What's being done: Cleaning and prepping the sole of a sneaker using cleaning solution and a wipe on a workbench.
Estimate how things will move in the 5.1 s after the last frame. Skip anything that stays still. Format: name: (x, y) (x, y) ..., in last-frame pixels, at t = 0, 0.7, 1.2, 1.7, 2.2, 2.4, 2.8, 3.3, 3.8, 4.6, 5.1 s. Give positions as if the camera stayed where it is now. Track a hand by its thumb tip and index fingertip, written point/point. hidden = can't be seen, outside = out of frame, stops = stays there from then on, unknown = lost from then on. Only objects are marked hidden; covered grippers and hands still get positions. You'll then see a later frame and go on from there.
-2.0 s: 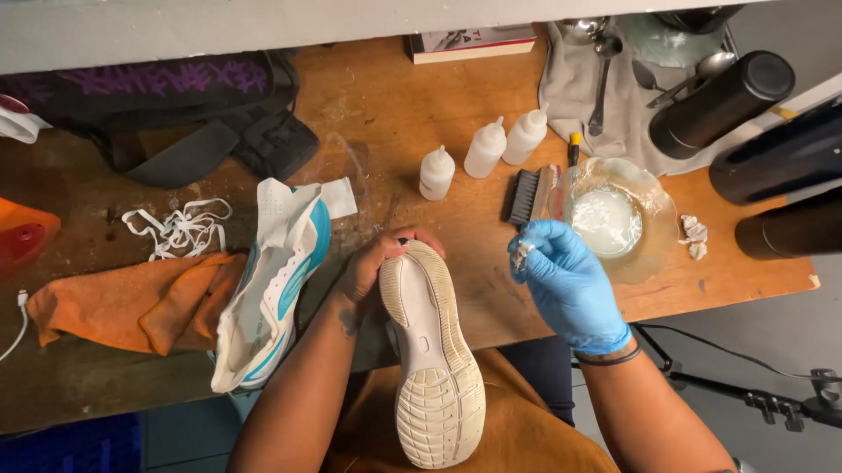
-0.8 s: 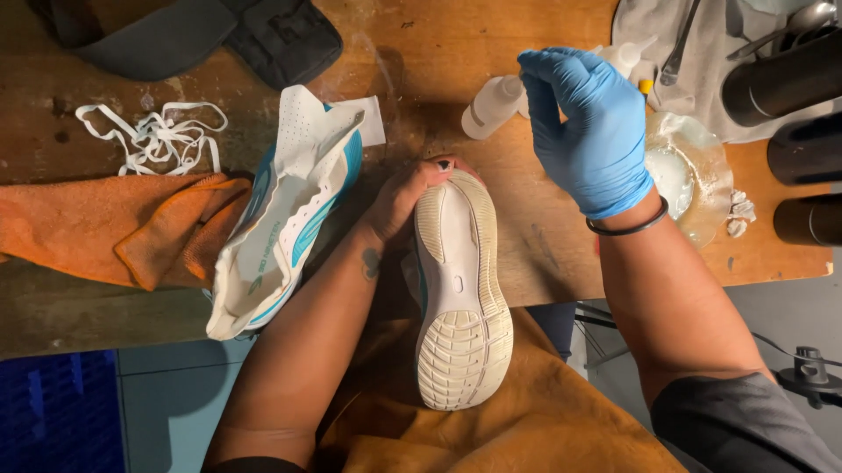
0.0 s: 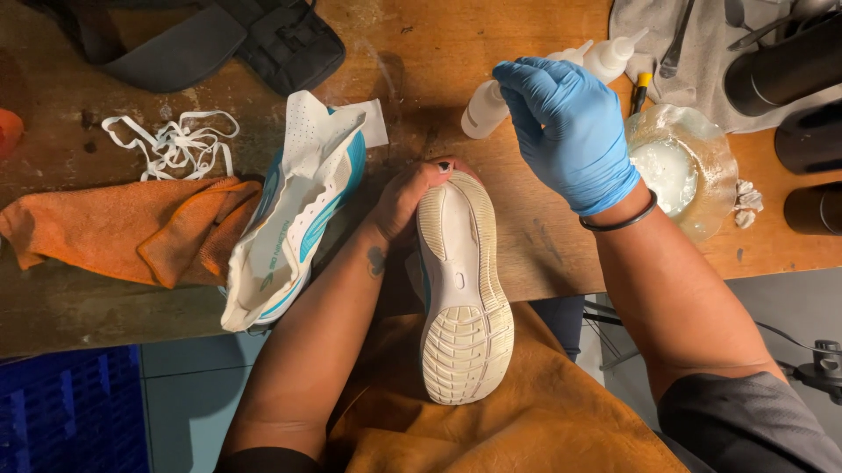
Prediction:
white and teal sneaker: (462, 286) (418, 286) (420, 276) (435, 283) (481, 285) (478, 289) stops
translucent squeeze bottle: (484, 110) (550, 179) (530, 170) (484, 124) (489, 112) stops
left hand: (445, 172)/(478, 190) (360, 169)/(419, 171) (371, 163)/(416, 163) (394, 150)/(438, 156) (471, 147)/(494, 156) (470, 150)/(491, 155) (454, 151)/(483, 157) (450, 156)/(481, 166) stops
right hand: (510, 84)/(500, 71) (627, 113)/(644, 116) (610, 108)/(624, 110) (506, 99)/(507, 94) (528, 276)/(522, 280) (527, 282)/(506, 285) (517, 287)/(499, 296) (499, 313)/(492, 308) (530, 291)/(514, 300) (532, 300)/(506, 316) (536, 308)/(509, 326)

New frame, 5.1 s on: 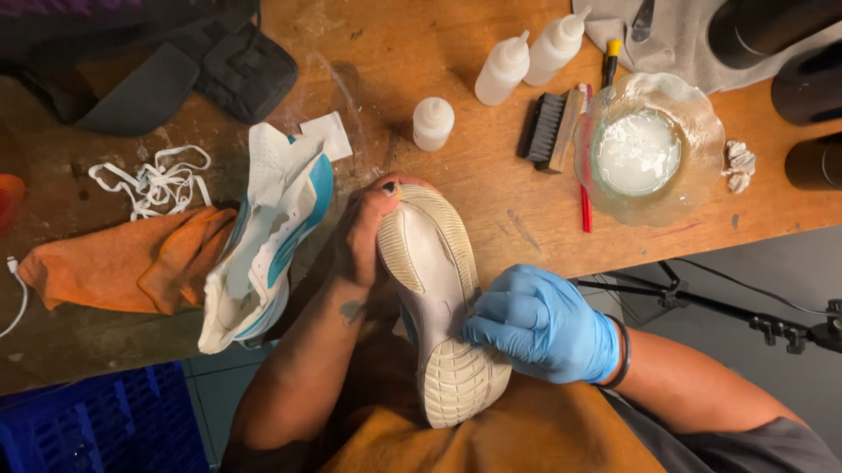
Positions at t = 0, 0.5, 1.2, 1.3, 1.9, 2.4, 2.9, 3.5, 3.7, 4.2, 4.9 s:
white and teal sneaker: (442, 306) (443, 312) (440, 315) (438, 319) (440, 321) (449, 322) stops
crumpled white wipe: hidden hidden (477, 328) (479, 330) (495, 332) (508, 323) (521, 313) (490, 330) hidden hidden hidden
left hand: (401, 181)/(439, 181) (399, 189)/(438, 187) (384, 194)/(426, 189) (382, 202)/(427, 195) (386, 203)/(429, 196) (407, 200)/(450, 197) (390, 206)/(438, 202) (402, 200)/(443, 198) (407, 201)/(450, 199) stops
right hand: (493, 317)/(470, 335) (497, 335)/(478, 337) (487, 321)/(481, 334) (483, 332)/(481, 334) (499, 324)/(496, 333) (486, 328)/(483, 341) (533, 295)/(524, 314) (521, 313)/(499, 335) (513, 313)/(490, 338) (499, 312)/(478, 330) (503, 312)/(475, 329)

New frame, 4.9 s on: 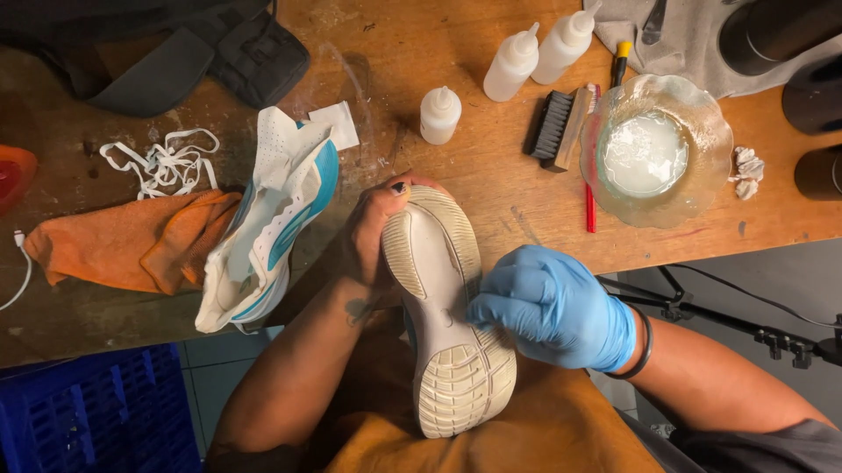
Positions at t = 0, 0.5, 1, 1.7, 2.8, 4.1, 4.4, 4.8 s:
white and teal sneaker: (447, 314) (451, 314) (448, 313) (446, 313) (439, 317) (402, 380) (427, 420) (460, 413)
crumpled white wipe: hidden hidden hidden hidden (485, 305) (490, 307) (524, 314) (515, 312)
left hand: (410, 190)/(449, 188) (411, 190)/(454, 191) (404, 189)/(446, 192) (400, 193)/(443, 194) (387, 200)/(435, 194) (314, 436)/(320, 373) outside/(343, 428) (339, 446)/(372, 437)
right hand: (501, 301)/(472, 318) (513, 292)/(484, 314) (509, 289)/(484, 312) (503, 314)/(476, 319) (503, 287)/(487, 305) (496, 316)/(484, 297) (523, 315)/(513, 309) (518, 313)/(512, 325)

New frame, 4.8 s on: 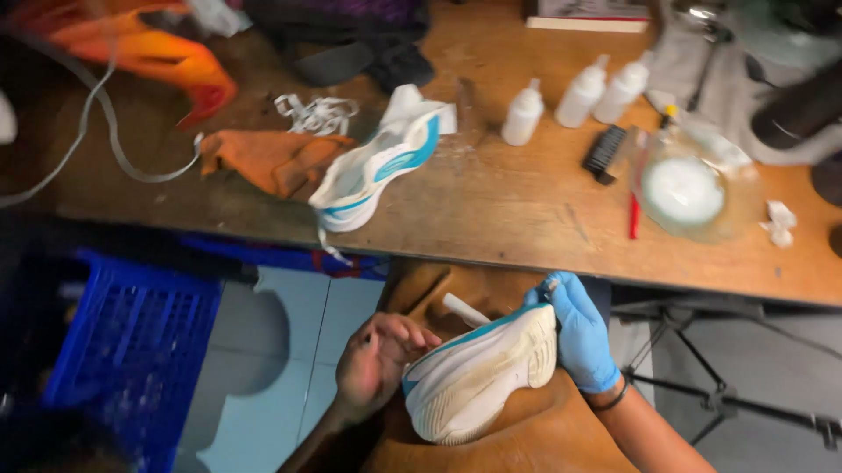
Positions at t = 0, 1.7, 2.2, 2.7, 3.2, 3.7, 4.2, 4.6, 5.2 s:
white and teal sneaker: (480, 372) hidden hidden (521, 264) (534, 289) (536, 285) (518, 293) (488, 276) (437, 260)
crumpled white wipe: (551, 282) hidden hidden (535, 188) (533, 215) (538, 217) (534, 211) (501, 168) (557, 168)
thin black cable: hidden (291, 334) (279, 320) (270, 310) (263, 302) (271, 295) (271, 295) (271, 295) hidden
left hand: (375, 333)/(403, 340) (146, 314)/(163, 317) unknown

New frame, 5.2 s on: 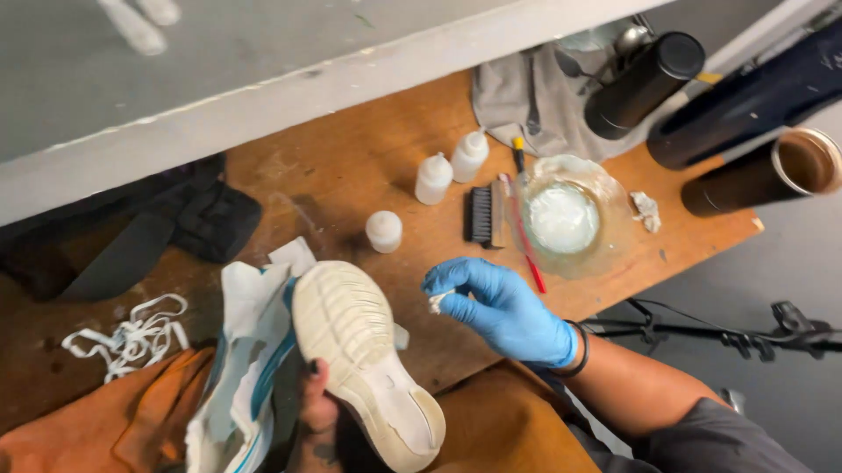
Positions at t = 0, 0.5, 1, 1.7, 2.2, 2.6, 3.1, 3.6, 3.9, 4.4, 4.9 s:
white and teal sneaker: (364, 361) (381, 367) (386, 378) (402, 381) (414, 392) (416, 396) (411, 390) (411, 385) (411, 384) (401, 378) (412, 379)
crumpled white wipe: (438, 301) (474, 354) (417, 417) (405, 369) (422, 384) hidden hidden hidden hidden (457, 338) (435, 242)
left hand: (320, 364)/(321, 349) (315, 357)/(322, 336) (350, 361)/(350, 326) (359, 328)/(359, 286) (371, 316)/(386, 305) (375, 325)/(390, 318) (369, 329)/(375, 306) (367, 330)/(372, 300) (369, 329)/(370, 295) (352, 299)/(371, 298) (332, 317)/(359, 316)
right hand: (439, 299)/(434, 289) (473, 360)/(479, 352) (440, 411)/(422, 414) (421, 375)/(413, 365) (418, 384)/(424, 392) (424, 414)/(422, 420) (433, 416)/(418, 418) (427, 415)/(411, 405) (424, 416)/(411, 409) (455, 329)/(453, 328) (436, 246)/(433, 232)

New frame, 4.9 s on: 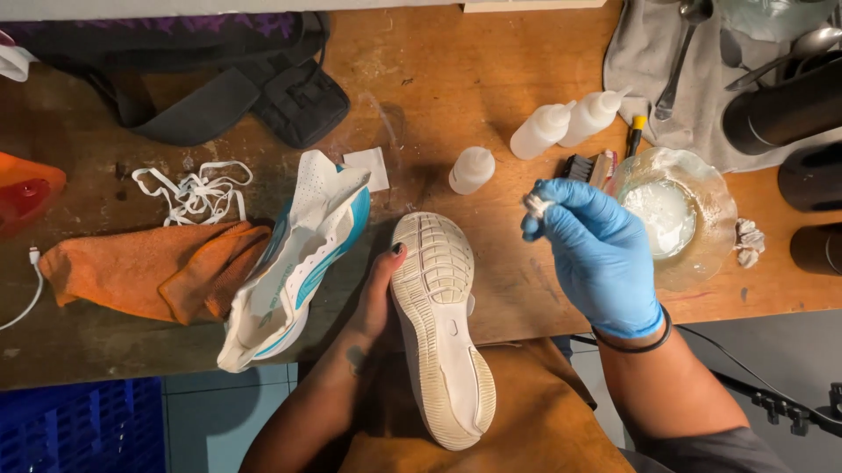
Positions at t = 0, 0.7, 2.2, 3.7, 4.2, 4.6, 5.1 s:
white and teal sneaker: (441, 328) (435, 326) (480, 278) stops
crumpled white wipe: (537, 205) (517, 216) (501, 271) (509, 269) (504, 269) (510, 272) (504, 276)
left hand: (384, 244)/(406, 252) (402, 237)/(410, 232) (488, 278)/(493, 265) (477, 282)/(495, 255) (491, 273)/(498, 265) stops
right hand: (536, 209)/(538, 194) (531, 233)/(530, 211) (518, 269)/(518, 250) (527, 259)/(523, 263) (522, 264)/(517, 252) (512, 277)/(513, 253) (519, 271)/(513, 257)

